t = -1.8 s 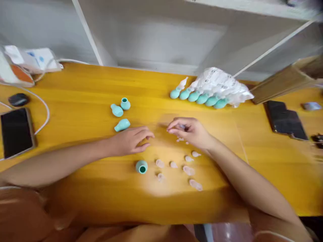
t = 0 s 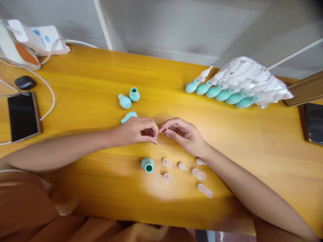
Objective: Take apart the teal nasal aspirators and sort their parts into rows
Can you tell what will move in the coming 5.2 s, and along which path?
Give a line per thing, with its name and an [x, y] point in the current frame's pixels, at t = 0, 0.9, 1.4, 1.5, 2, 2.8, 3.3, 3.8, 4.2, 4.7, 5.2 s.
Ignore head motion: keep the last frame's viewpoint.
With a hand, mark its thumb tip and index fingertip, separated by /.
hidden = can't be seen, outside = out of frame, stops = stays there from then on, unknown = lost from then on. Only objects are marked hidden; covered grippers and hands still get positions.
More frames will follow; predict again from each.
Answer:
white cone nozzle tip: [168, 133] [160, 136] [161, 135] [163, 133] [163, 132] [163, 132] [163, 132] [162, 134] [163, 133] [160, 138] [162, 138]
left hand: [160, 143]/[155, 139] [162, 143]/[151, 136] [163, 142]/[156, 136] [162, 139]/[158, 134] [160, 135]/[158, 135] [160, 136]/[160, 135] [159, 137]/[159, 135] [160, 137]/[160, 135] [160, 137]/[162, 133] [158, 142]/[162, 140] [160, 148]/[162, 150]
right hand: [166, 132]/[162, 129] [166, 137]/[167, 135] [167, 136]/[167, 135] [168, 134]/[169, 133] [169, 134]/[170, 133] [167, 136]/[169, 134] [166, 138]/[168, 135] [165, 140]/[167, 137] [166, 139]/[167, 135] [164, 140]/[164, 142] [199, 142]/[201, 143]

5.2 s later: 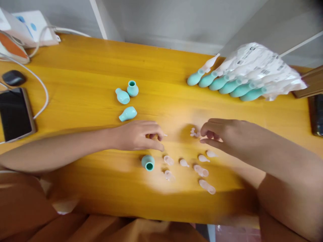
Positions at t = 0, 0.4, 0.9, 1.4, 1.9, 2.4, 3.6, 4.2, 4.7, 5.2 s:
clear plastic tube: [168, 160] [168, 160] [157, 140] [153, 132] [155, 134] [156, 133] [157, 136] stops
left hand: [160, 145]/[163, 148] [158, 146]/[161, 150] [160, 147]/[161, 140] [159, 138]/[158, 135] [160, 137]/[164, 131] [161, 138]/[163, 132] [162, 143]/[162, 135] [161, 147]/[163, 135] [162, 144]/[164, 137] [162, 144]/[162, 137]
right hand: [201, 138]/[203, 139] [177, 166]/[173, 162] [164, 148]/[161, 144] [198, 132]/[201, 131] unknown

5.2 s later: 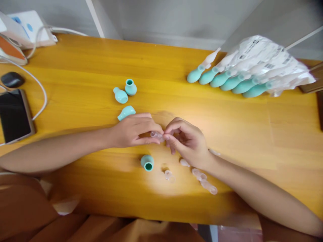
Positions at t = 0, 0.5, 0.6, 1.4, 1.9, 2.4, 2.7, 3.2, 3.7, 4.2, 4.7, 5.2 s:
white cone nozzle tip: hidden hidden hidden [163, 135] [163, 135] [162, 135] [166, 132] [170, 131] [167, 130] [165, 131] [164, 133] [164, 134]
clear plastic tube: [157, 136] [157, 136] [157, 136] [159, 137] [156, 134] [155, 133] [155, 130] [156, 130] [156, 129] [155, 128] [154, 131] [154, 133]
left hand: [160, 144]/[161, 137] [160, 143]/[161, 135] [160, 143]/[161, 135] [160, 142]/[165, 140] [160, 140]/[161, 134] [157, 132]/[161, 132] [157, 132]/[161, 130] [159, 134]/[159, 130] [158, 134]/[161, 131] [158, 133]/[159, 129] [157, 136]/[153, 134] [157, 137]/[154, 135]
right hand: [165, 137]/[165, 136] [167, 138]/[164, 136] [167, 139]/[164, 137] [214, 109]/[211, 113] [173, 140]/[168, 132] [163, 138]/[161, 136] [167, 137]/[166, 133] [168, 136]/[167, 131] [165, 134]/[168, 127] [165, 136]/[166, 132] [169, 137]/[170, 143] [170, 139]/[169, 145]

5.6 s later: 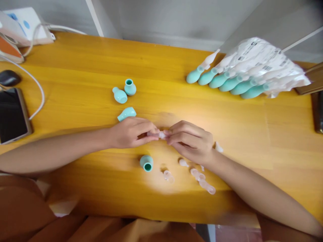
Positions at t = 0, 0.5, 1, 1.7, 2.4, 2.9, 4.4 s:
white cone nozzle tip: [163, 134] [163, 139] [163, 137] [165, 136] [169, 124] [170, 123] [173, 119]
clear plastic tube: [153, 134] [153, 138] [154, 137] [154, 136] [160, 125] [160, 123] [163, 120]
teal rubber bulb: [127, 113] [127, 113] [127, 113] [127, 113] [127, 113] [121, 104] [148, 120]
left hand: [157, 139]/[156, 136] [157, 143]/[155, 140] [158, 141]/[154, 138] [159, 148]/[160, 137] [144, 126]/[158, 120] [134, 115]/[143, 114] [145, 125]/[157, 118]
right hand: [168, 139]/[167, 145] [169, 146]/[168, 150] [169, 143]/[169, 152] [172, 140]/[173, 142] [175, 124]/[176, 125] [176, 124]/[177, 125] [179, 121]/[176, 118]

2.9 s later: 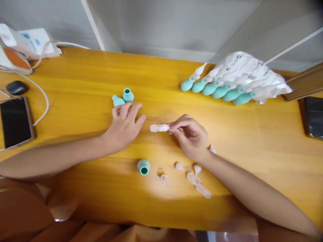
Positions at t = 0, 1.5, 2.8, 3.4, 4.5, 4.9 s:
white cone nozzle tip: [166, 128] [168, 124] [166, 136] stops
clear plastic tube: [156, 128] [159, 125] [159, 134] stops
teal rubber bulb: [120, 111] [144, 126] [144, 131] stops
small white valve plug: hidden [163, 122] [159, 138] stops
left hand: [132, 121]/[141, 119] [142, 130]/[153, 124] [150, 137]/[152, 130] [149, 139]/[152, 132] stops
right hand: [171, 129]/[171, 130] [173, 126]/[170, 123] [166, 140]/[162, 141] [167, 138]/[162, 137] [162, 138]/[163, 133] [162, 138]/[163, 133]

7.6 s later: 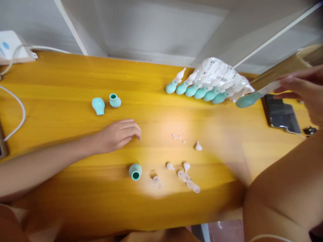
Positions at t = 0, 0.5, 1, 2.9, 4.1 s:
white cone nozzle tip: hidden [256, 89] [253, 92] [249, 93] [249, 93]
clear plastic tube: hidden [247, 92] [244, 95] [239, 98] [239, 98]
teal rubber bulb: hidden [233, 99] [231, 101] [226, 103] [226, 103]
white cone nozzle tip: [198, 146] [198, 146] [198, 146] [199, 145] [141, 143]
left hand: [134, 133]/[139, 140] [131, 135]/[137, 141] [129, 136]/[133, 143] [133, 134]/[138, 139] [140, 146]/[143, 143]

